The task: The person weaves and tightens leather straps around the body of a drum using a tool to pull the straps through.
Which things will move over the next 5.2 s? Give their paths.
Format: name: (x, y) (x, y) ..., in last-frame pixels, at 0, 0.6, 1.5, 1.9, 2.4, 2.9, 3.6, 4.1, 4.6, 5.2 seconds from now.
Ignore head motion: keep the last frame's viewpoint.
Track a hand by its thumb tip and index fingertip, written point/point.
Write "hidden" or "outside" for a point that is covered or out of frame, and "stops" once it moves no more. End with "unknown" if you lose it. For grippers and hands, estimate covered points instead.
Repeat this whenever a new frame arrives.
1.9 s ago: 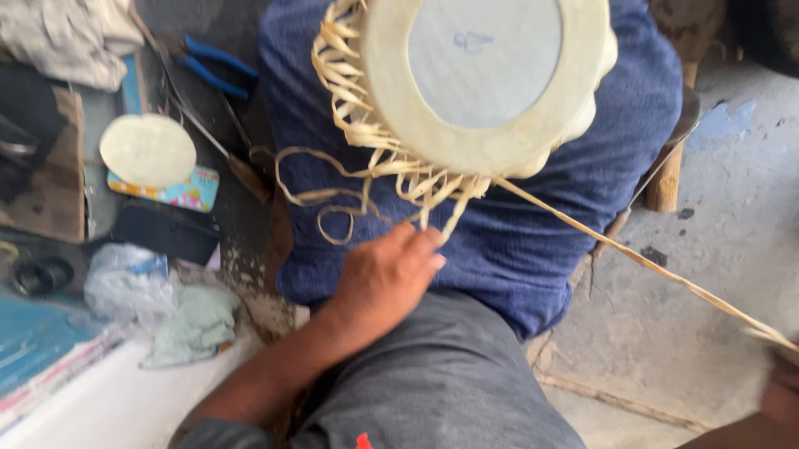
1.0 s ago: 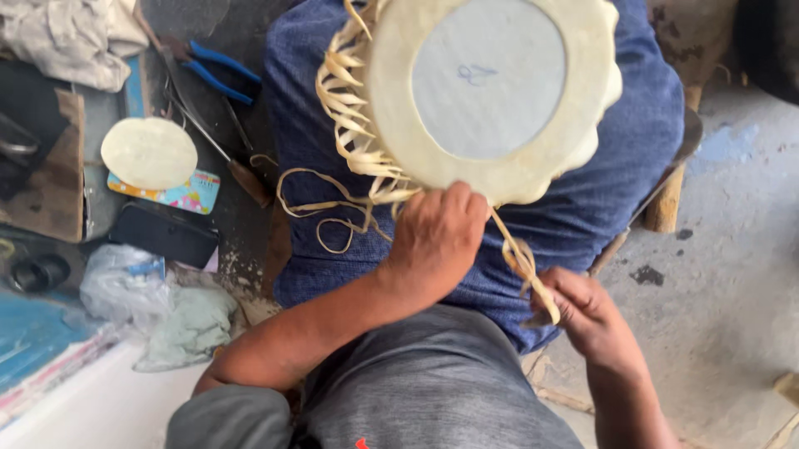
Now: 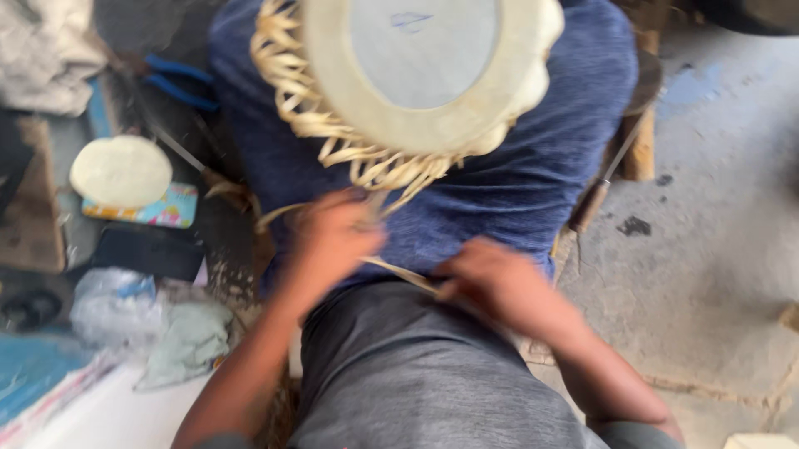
metal drum with hide head: (422, 56) (422, 56) (417, 13) outside (422, 19) (418, 69) stops
wooden-handled lacing awl: (604, 182) (604, 182) (482, 171) (461, 105) (447, 162) (438, 196) (428, 240) stops
rawhide strap: (397, 269) (342, 211) hidden hidden (267, 180) (252, 240) (497, 266) (463, 226) (357, 243) (346, 279)
left hand: (369, 235)/(359, 223) (291, 220)/(265, 212) outside outside (438, 100)/(433, 88) (342, 167)/(326, 162) (476, 279)/(464, 270) (401, 240)/(403, 239) (486, 330)/(493, 245) (422, 118)/(421, 105)
right hand: (467, 280)/(459, 272) (595, 191)/(618, 183) (496, 238)/(499, 192) (466, 172)/(478, 139) (445, 218)/(460, 187) (464, 229)/(466, 197) (538, 342)/(520, 307) (552, 253)/(545, 252) (464, 286)/(465, 274) (488, 101)/(515, 76)

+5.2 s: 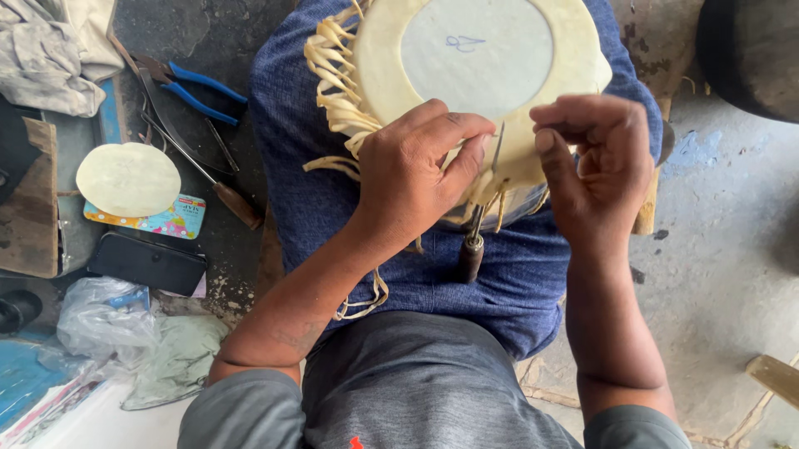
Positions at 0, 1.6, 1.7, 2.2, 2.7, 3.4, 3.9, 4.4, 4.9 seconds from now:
metal drum with hide head: (481, 81) (467, 73) (483, 75) (506, 53) (511, 51) (487, 20) (500, 55) (490, 65) (496, 62)
wooden-handled lacing awl: (479, 218) (479, 195) (494, 191) (518, 235) (488, 214) (482, 181) (488, 174) (484, 171) (470, 237)
rawhide strap: (375, 287) (387, 263) (392, 259) (399, 241) (396, 237) (388, 247) stops
left hand: (485, 138)/(488, 127) (479, 114)/(472, 105) (483, 92)/(483, 79) (485, 73)/(484, 62) (498, 43)/(509, 28) (487, 29)/outside (495, 50)/(520, 3) (507, 55)/(498, 51) (487, 42)/(486, 41)
right hand: (544, 131)/(574, 112) (486, 238)/(525, 211) (473, 259)/(493, 210) (521, 298)/(517, 251) (503, 263)/(481, 225) (485, 237)/(489, 200) (482, 227)/(482, 192) (474, 245)/(497, 203) (481, 299)/(485, 265)

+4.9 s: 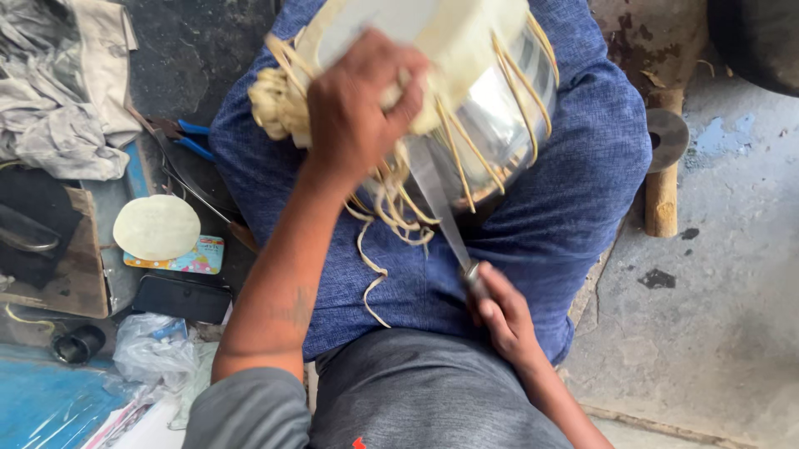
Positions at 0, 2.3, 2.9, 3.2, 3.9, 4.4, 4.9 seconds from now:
metal drum with hide head: (431, 81) (404, 129) stops
wooden-handled lacing awl: (457, 247) (416, 263) stops
rawhide strap: (377, 256) (371, 99) (445, 261) (546, 333) (353, 284) (389, 242) (396, 230)
left hand: (419, 61)/(418, 60) (297, 77)/(287, 61) (351, 320)/(361, 325) (474, 360)/(456, 334) (472, 437)/(483, 321) (394, 151)/(393, 140) (402, 152)/(404, 150)
right hand: (480, 306)/(481, 270) (395, 212)/(400, 186) (468, 283)/(461, 273) (632, 347)/(625, 345) (454, 358)/(441, 357) (526, 195)/(545, 198) (440, 158)/(448, 149)

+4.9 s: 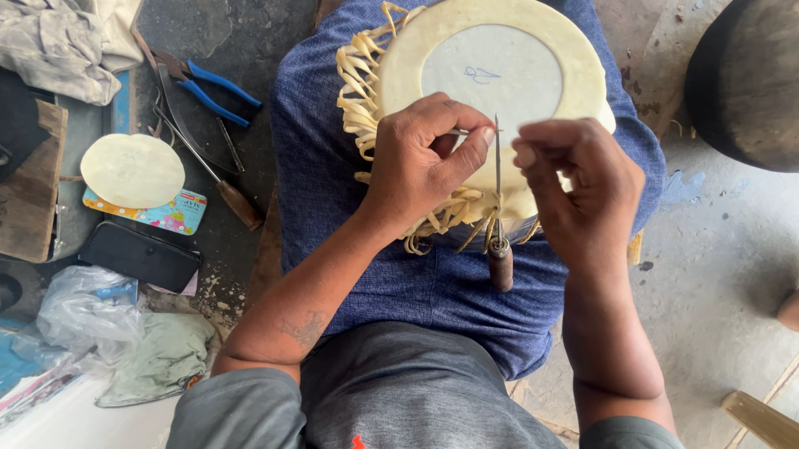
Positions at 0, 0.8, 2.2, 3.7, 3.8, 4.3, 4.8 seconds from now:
metal drum with hide head: (492, 110) (492, 110) (504, 68) (482, 128) stops
wooden-handled lacing awl: (499, 224) (499, 224) (585, 181) (498, 229) stops
rawhide strap: (443, 212) (474, 144) (448, 164) (426, 189) (428, 184) (452, 246) (450, 228)
left hand: (487, 134)/(488, 134) (496, 186)/(488, 178) (482, 89)/(480, 89) unknown
right hand: (523, 146)/(533, 139) (558, 180)/(571, 183) (602, 199)/(608, 181) (451, 201)/(471, 188) (463, 205)/(475, 198) (507, 233)/(524, 223) (495, 236)/(501, 230)

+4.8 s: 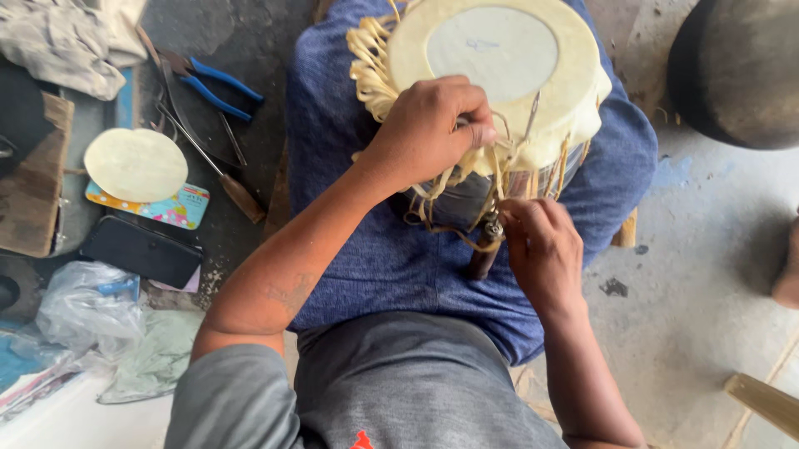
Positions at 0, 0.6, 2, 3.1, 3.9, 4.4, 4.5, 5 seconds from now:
rawhide strap: (456, 200) (500, 236) (478, 292) (475, 249) (437, 166) (455, 175) (454, 172) (491, 88)
left hand: (494, 121)/(476, 119) (493, 173)/(494, 160) (424, 259)/(422, 245) (451, 265)/(446, 249) (500, 205)/(505, 196) (494, 89)/(481, 96) (494, 86)/(483, 95) (493, 88)/(484, 84)
right hand: (500, 206)/(506, 199) (516, 284)/(494, 290) (555, 258)/(556, 238) (528, 254)/(525, 248) (543, 233)/(552, 225) (534, 191)/(542, 185) (535, 179)/(544, 173) (522, 82)/(526, 82)

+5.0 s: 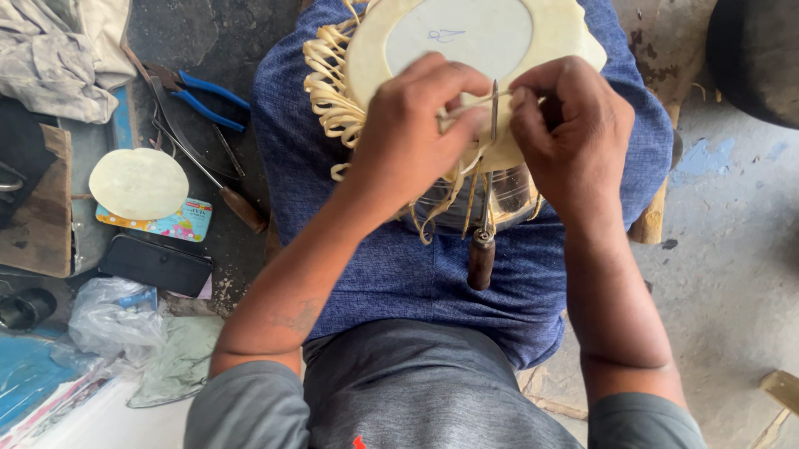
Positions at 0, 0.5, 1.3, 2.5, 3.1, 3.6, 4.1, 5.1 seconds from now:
metal drum with hide head: (464, 87) (464, 87) (491, 70) (481, 106) (467, 107) stops
wooden-handled lacing awl: (486, 212) (486, 212) (510, 232) (502, 217) (505, 215) (505, 215) (505, 215) (496, 207)
rawhide strap: (481, 102) (500, 94) (433, 201) (433, 201) (469, 205) (533, 277) (473, 302) (453, 91)
left hand: (482, 103)/(473, 97) (500, 140)/(489, 130) (495, 72)/(476, 58) (508, 134)/(485, 133) (439, 144)/(485, 145) (499, 303)/(501, 287) (472, 356)/(490, 284) (480, 80)/(476, 81)
right hand: (518, 91)/(522, 92) (544, 99)/(550, 105) (508, 297)/(512, 249) (484, 251)/(510, 232) (478, 183)/(480, 180) (565, 275)/(571, 265) (546, 279)/(551, 273) (494, 245)/(511, 226)

